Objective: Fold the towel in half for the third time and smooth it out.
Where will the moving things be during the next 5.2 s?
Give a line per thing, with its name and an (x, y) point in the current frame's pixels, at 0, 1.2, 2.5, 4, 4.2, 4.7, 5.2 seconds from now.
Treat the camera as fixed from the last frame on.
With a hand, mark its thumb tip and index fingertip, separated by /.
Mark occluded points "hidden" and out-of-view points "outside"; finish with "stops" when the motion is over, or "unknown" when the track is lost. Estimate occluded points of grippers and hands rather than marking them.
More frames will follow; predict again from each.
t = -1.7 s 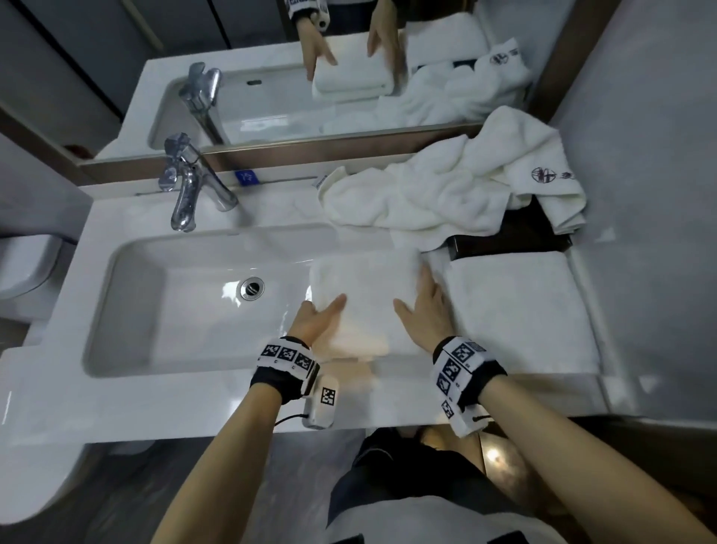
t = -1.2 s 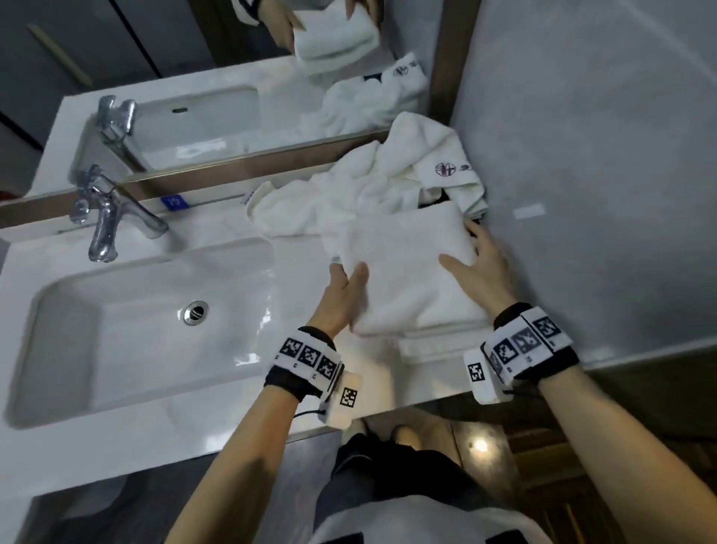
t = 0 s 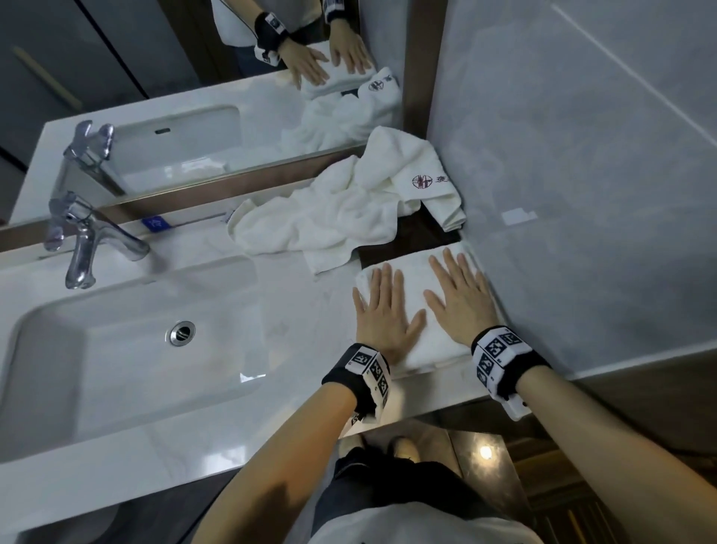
white towel with logo: (347, 204) (337, 197) (322, 228) (321, 229) (323, 235) (325, 240) (311, 248)
left hand: (422, 309)/(396, 272) (266, 225)/(260, 216) (276, 271)/(281, 250) (335, 241)/(327, 239) (351, 226)/(339, 220) (344, 207)/(343, 200) (324, 195)/(309, 204)
right hand: (427, 291)/(435, 256) (426, 189)/(428, 175) (439, 212)/(438, 197) (376, 215)/(399, 231) (368, 208)/(370, 221) (344, 236)/(347, 224) (324, 230)/(333, 237)

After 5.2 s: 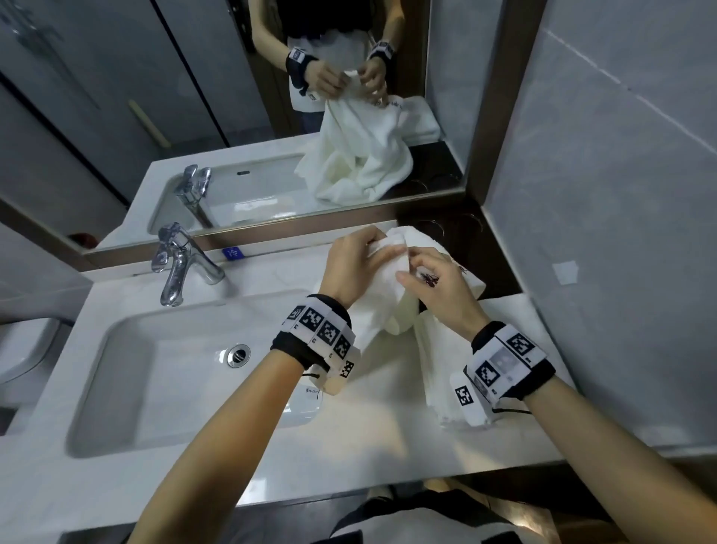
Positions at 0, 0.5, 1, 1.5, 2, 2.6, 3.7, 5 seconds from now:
white towel with logo: (387, 292) (372, 262) (341, 271) (299, 251) (373, 251) (379, 287) (387, 263) (389, 272)
left hand: (403, 245)/(388, 252) (333, 127)/(317, 154) (267, 163)/(263, 182) (185, 148)/(189, 176) (243, 194)/(256, 209) (287, 279)/(285, 292) (292, 246)/(298, 244) (304, 306)/(305, 303)
right hand: (399, 276)/(406, 283) (402, 263)/(403, 256) (404, 287)/(415, 301) (394, 253)/(401, 267) (455, 164)/(462, 172) (450, 228)/(450, 236) (458, 202)/(462, 202) (466, 266)/(471, 271)

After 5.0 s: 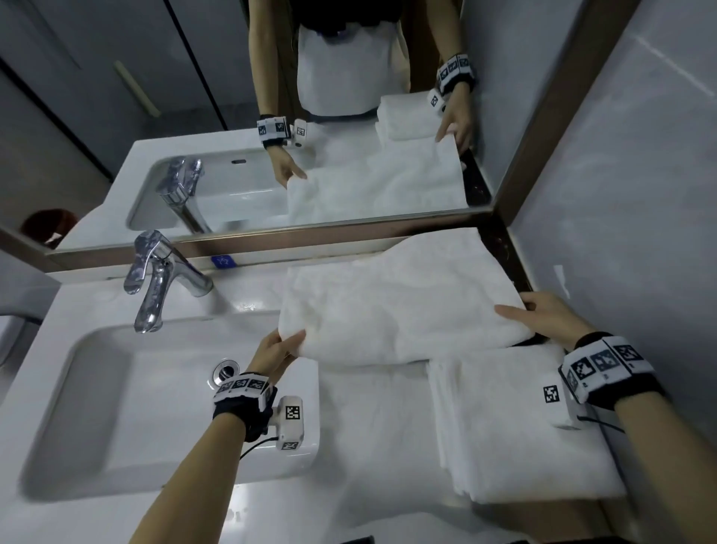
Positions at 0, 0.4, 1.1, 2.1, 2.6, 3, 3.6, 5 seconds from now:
white towel with logo: (403, 303) (399, 288) (414, 325) (419, 356) (415, 360) (416, 361) (418, 358) (418, 368)
left hand: (303, 333)/(304, 327) (267, 256)/(272, 261) (315, 360)/(315, 352) (319, 424)/(329, 399) (314, 372)/(329, 366) (335, 443)/(348, 424) (379, 442)/(378, 410) (272, 415)/(262, 415)
right hand: (494, 306)/(498, 309) (513, 234)/(511, 236) (521, 311)/(518, 311) (538, 383)/(552, 373) (527, 388)/(543, 402) (537, 401)/(535, 390) (533, 399)/(533, 389) (571, 380)/(590, 378)

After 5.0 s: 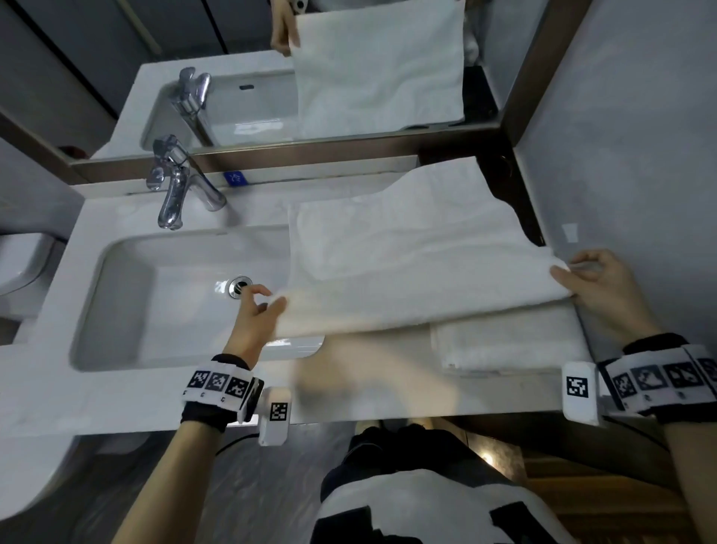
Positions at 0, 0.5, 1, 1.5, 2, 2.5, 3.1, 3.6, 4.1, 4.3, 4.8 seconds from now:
white towel with logo: (414, 256) (411, 267) (415, 268) (413, 251) (408, 253) (414, 232) (409, 172) (412, 193) (408, 139) (409, 143) (420, 238)
left hand: (283, 297)/(274, 294) (299, 302)/(282, 301) (309, 242)/(307, 255) (319, 238)/(304, 246) (308, 247)/(307, 258) (287, 214)/(287, 191) (247, 153)/(253, 154) (270, 168)/(275, 182) (266, 125)/(263, 129) (272, 172)/(266, 157) (296, 250)/(294, 245)
right hand: (554, 268)/(570, 262) (519, 263)/(533, 261) (471, 197)/(495, 203) (480, 189)/(493, 192) (486, 210)/(495, 220) (516, 177)/(519, 156) (569, 97)/(572, 103) (539, 114)/(542, 127) (543, 83)/(545, 83) (544, 129)/(546, 115) (540, 217)/(533, 233)

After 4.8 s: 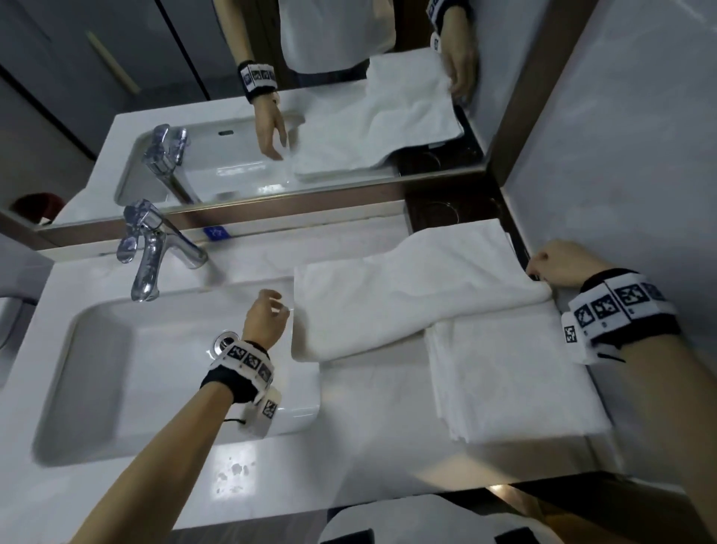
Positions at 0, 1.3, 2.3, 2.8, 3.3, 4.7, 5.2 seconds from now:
white towel with logo: (414, 289) (396, 240) (411, 275) (410, 260) (411, 255) (355, 260) (355, 268)
left hand: (285, 310)/(282, 304) (284, 270)/(287, 276) (313, 294)/(306, 303) (410, 277)/(402, 250) (410, 279)/(398, 240) (281, 271)/(312, 283) (329, 277)/(308, 293)
right hand: (537, 266)/(532, 283) (490, 223)/(494, 230) (496, 260)/(501, 262) (486, 217)/(488, 211) (472, 219)/(469, 200) (308, 282)/(313, 256) (369, 280)/(379, 256)

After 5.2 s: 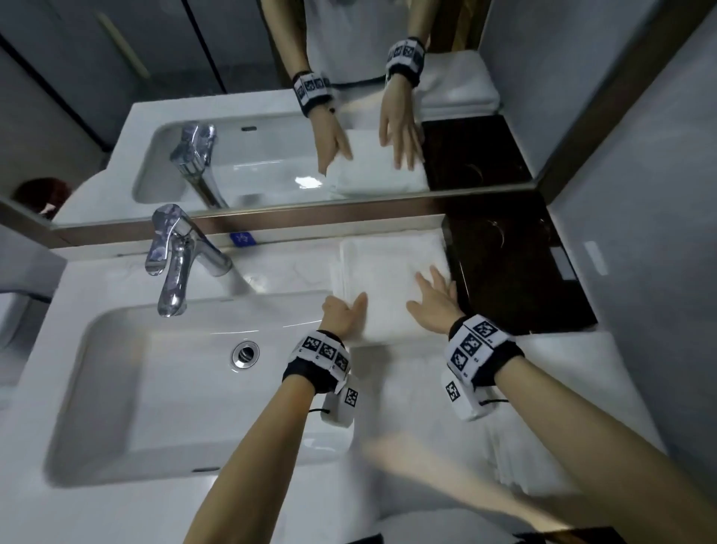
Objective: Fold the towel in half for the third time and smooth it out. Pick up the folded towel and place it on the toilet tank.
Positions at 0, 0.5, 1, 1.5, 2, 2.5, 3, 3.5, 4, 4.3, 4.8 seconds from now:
white towel with logo: (392, 286) (370, 335) (471, 350) (588, 403) (501, 440) (478, 475) (463, 466) (465, 518) outside outside outside
left hand: (366, 295)/(338, 308) (334, 351)/(318, 359) (410, 365)/(400, 363) (541, 422)/(517, 425) (441, 458)/(419, 451) (462, 455)/(438, 402) (425, 457)/(355, 423) (411, 534)/(389, 531) outside outside outside
right hand: (410, 302)/(418, 274) (411, 343)/(437, 310) (534, 359)/(533, 336) (670, 424)/(680, 393) (570, 467)/(590, 408) (491, 452)/(496, 390) (518, 434)/(516, 391) (538, 523)/(504, 501) outside outside outside

